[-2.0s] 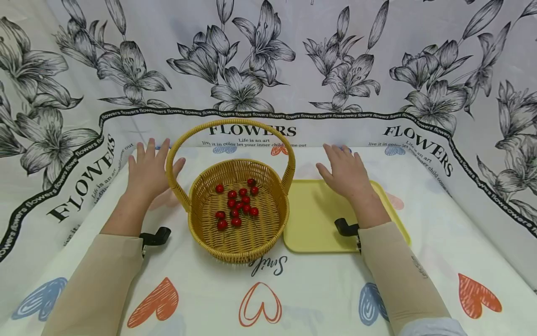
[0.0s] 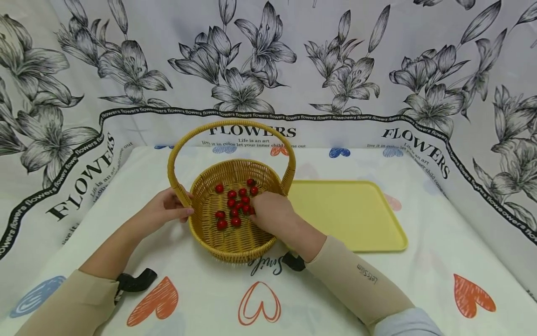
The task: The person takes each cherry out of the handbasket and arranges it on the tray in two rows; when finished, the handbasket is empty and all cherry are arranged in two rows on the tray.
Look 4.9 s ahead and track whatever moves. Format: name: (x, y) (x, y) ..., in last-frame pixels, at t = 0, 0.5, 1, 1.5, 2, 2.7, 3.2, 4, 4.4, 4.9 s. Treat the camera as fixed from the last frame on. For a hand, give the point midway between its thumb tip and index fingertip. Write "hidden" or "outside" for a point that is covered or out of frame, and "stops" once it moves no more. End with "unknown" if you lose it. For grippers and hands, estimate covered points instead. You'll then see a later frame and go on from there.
red cherry: (253, 211) (255, 207) (279, 193) (306, 173) (294, 177) (292, 182) hidden hidden hidden hidden
right hand: (248, 217) (248, 209) (276, 195) (303, 176) (288, 179) (286, 182) (287, 176) (302, 152) (279, 179) (247, 206)

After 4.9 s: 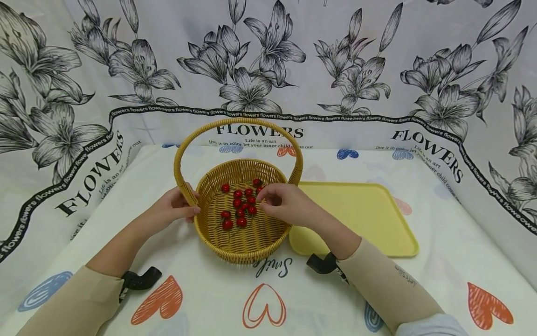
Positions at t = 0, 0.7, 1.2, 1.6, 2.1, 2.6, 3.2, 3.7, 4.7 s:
red cherry: (253, 210) (254, 214) (255, 216) (255, 220) (258, 204) (293, 180) (317, 162) (306, 183) (306, 185)
right hand: (253, 206) (246, 213) (249, 218) (250, 226) (253, 208) (289, 181) (314, 164) (302, 184) (305, 177)

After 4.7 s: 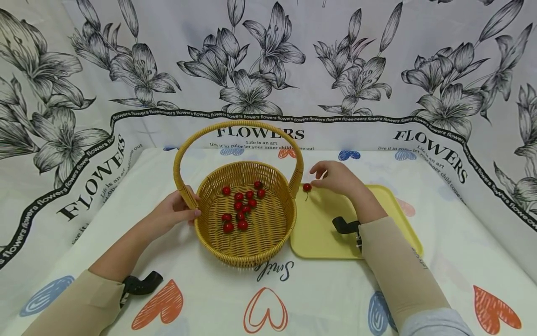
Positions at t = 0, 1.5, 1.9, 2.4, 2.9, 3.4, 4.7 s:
red cherry: (243, 226) (243, 226) (243, 226) (243, 237) (245, 232) (262, 200) (328, 173)
right hand: (306, 179) (238, 228) (239, 233) (236, 237) (239, 235) (257, 204) (323, 175)

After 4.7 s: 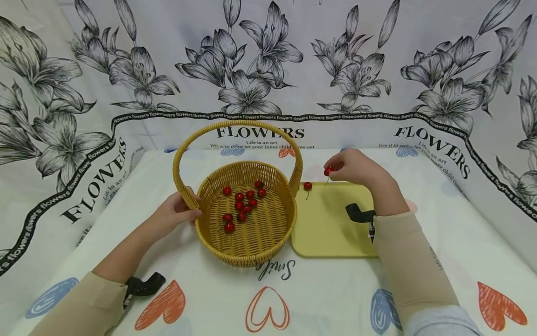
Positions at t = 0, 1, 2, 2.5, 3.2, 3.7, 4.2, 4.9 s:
red cherry: (327, 172) (321, 185) stops
red cherry: (246, 210) (246, 210) (246, 210) (246, 210) (251, 219) (249, 217) (279, 179) (331, 159)
red cherry: (242, 217) (242, 217) (242, 217) (242, 217) (247, 228) (244, 233) stops
right hand: (323, 174) (318, 187) (305, 189) (251, 217) (243, 225) (240, 220) (270, 183) (326, 161)

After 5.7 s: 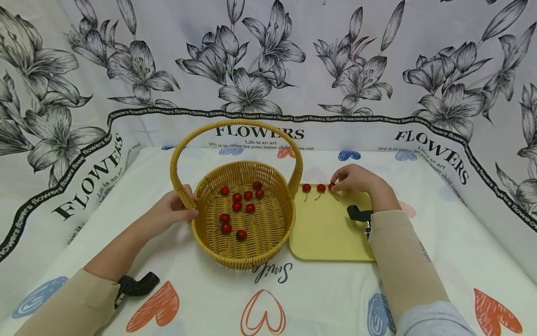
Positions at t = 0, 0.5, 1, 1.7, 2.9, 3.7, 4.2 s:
red cherry: (242, 234) (242, 234) (242, 234) (242, 234) hidden (297, 176) (337, 157)
right hand: (327, 188) (330, 189) (319, 163) (258, 217) (228, 228) (294, 179) (332, 158)

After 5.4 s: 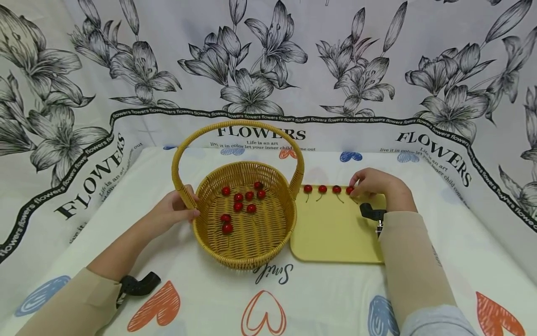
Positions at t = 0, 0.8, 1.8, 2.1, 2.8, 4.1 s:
red cherry: (251, 208) (251, 208) (251, 208) (251, 208) (254, 214) (299, 178)
right hand: (346, 192) (338, 173) (261, 207) (247, 215) (249, 219) (294, 181)

